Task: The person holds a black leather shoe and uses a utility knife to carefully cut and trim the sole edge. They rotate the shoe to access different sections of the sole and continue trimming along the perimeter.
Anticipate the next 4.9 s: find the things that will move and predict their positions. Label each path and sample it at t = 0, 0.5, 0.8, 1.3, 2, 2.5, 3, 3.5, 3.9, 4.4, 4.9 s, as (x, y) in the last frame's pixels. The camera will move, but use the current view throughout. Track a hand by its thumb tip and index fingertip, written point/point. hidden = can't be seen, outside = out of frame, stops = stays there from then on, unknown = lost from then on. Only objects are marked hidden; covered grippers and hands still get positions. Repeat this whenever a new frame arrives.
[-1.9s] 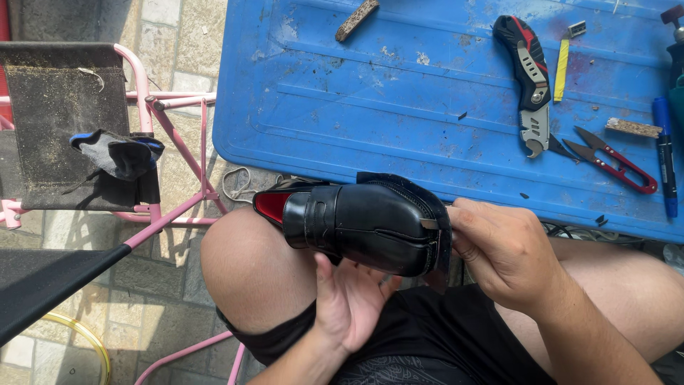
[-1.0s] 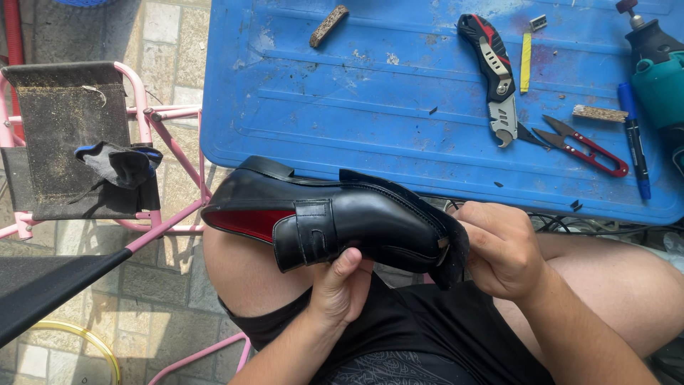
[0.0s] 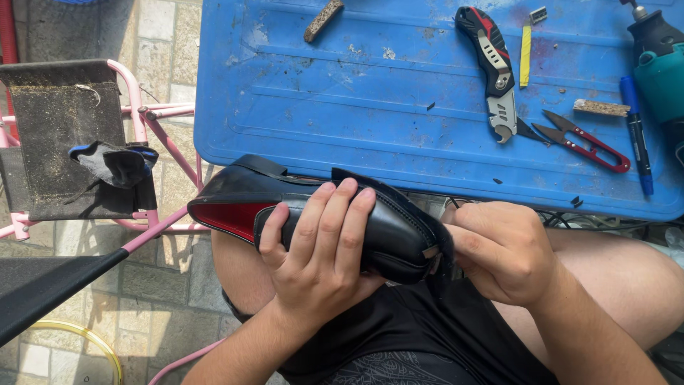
black leather loafer with red lining: (318, 216) (320, 217) (320, 214) (318, 214) (314, 213) (313, 211) (312, 209) (312, 210) (309, 216) (303, 204) (318, 198)
thin metal trimming knife: (433, 251) (432, 252) (431, 247) (430, 241) (424, 236) (421, 231) (416, 227) (415, 221) (420, 226) (412, 242) (426, 237)
left hand: (406, 248)/(364, 187) (411, 259)/(366, 196) (411, 258)/(366, 193) (410, 260)/(366, 193) (407, 262)/(365, 195) (406, 259)/(367, 196) (404, 258)/(366, 200) (395, 245)/(366, 197) (332, 250)/(238, 219) (321, 201)/(276, 210) (325, 230)/(319, 210)
right hand: (444, 252)/(432, 227) (442, 245)/(428, 227) (437, 240)/(424, 220) (441, 241)/(424, 218) (440, 241)/(421, 214) (432, 237)/(412, 210) (430, 235)/(407, 208) (433, 231)/(410, 207) (435, 238)/(407, 212) (429, 248)/(409, 224) (440, 238)/(421, 214)

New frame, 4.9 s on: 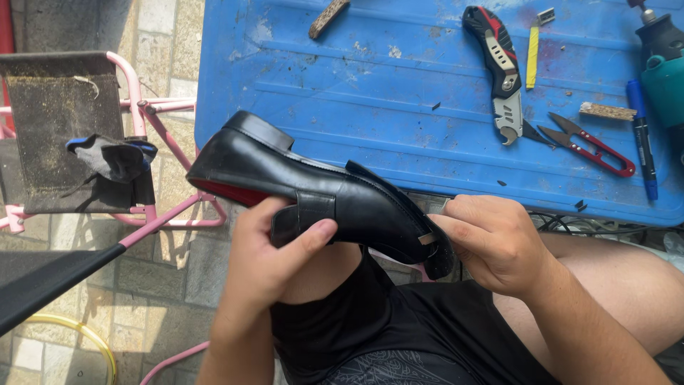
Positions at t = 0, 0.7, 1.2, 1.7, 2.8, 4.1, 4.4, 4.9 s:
black leather loafer with red lining: (321, 197) (317, 183) (313, 180) (313, 180) (311, 179) (308, 180) (305, 180) (302, 181)
thin metal trimming knife: (429, 238) (425, 236) (421, 233) (421, 232) (418, 226) (408, 217) (402, 213) (397, 209)
left hand: (328, 230)/(321, 209) (341, 212)/(330, 225) (339, 211)/(329, 222) (340, 211)/(332, 218) (339, 212)/(333, 213) (338, 217)/(334, 214) stops
right hand: (443, 239)/(425, 215) (436, 246)/(430, 220) (430, 242)/(419, 214) (431, 240)/(420, 213) (430, 234)/(416, 209) (421, 219)/(403, 203) (410, 219)/(395, 200) (406, 212)/(390, 195)

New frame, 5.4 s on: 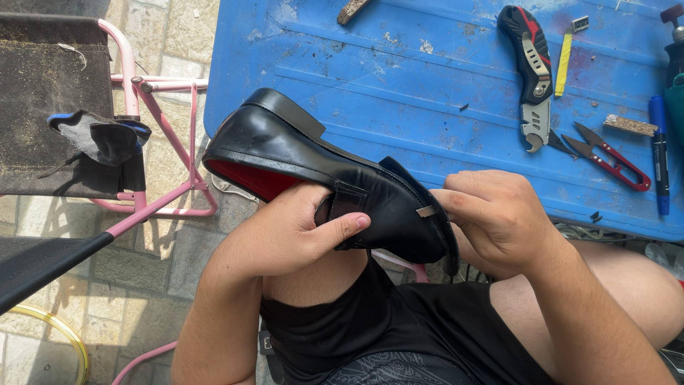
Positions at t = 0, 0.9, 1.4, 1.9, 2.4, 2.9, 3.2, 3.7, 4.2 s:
black leather loafer with red lining: (330, 180) (330, 180) (330, 180) (328, 180) (343, 160) (333, 166) (327, 163) (322, 163) (319, 164)
thin metal trimming knife: (427, 211) (422, 207) (418, 204) (411, 201) (424, 200) (409, 226) (407, 219) (403, 216) (399, 213)
left hand: (362, 224)/(357, 222) (362, 227)/(359, 216) (361, 230)/(359, 220) (359, 230)/(354, 223) (369, 214)/(372, 187) (375, 214)/(367, 186) (369, 217)/(357, 190) (367, 219)/(357, 194) (364, 219)/(357, 194)
right hand: (436, 218)/(418, 197) (443, 210)/(419, 193) (431, 209)/(412, 189) (432, 206)/(410, 187) (450, 215)/(427, 186) (431, 235)/(414, 209) (424, 228)/(405, 201) (426, 224)/(401, 199) (419, 221)/(396, 196)

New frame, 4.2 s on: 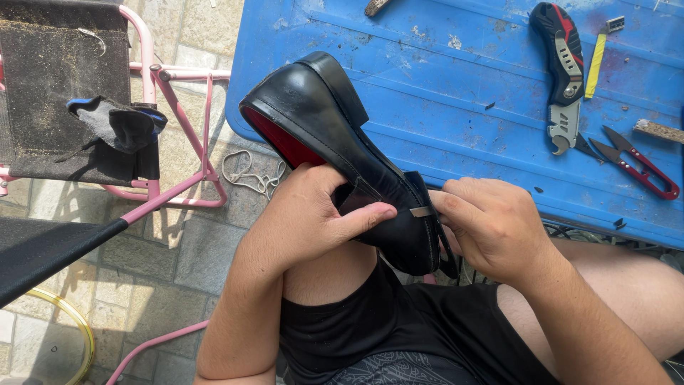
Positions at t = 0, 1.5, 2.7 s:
black leather loafer with red lining: (345, 158) (362, 147) (359, 154)
thin metal trimming knife: (423, 212) (438, 210) (425, 201)
left hand: (389, 216)/(382, 190) (411, 215)/(404, 183) (404, 224)/(400, 197)
right hand: (443, 220)/(422, 194) (456, 215)/(443, 198) (443, 209)/(424, 187)

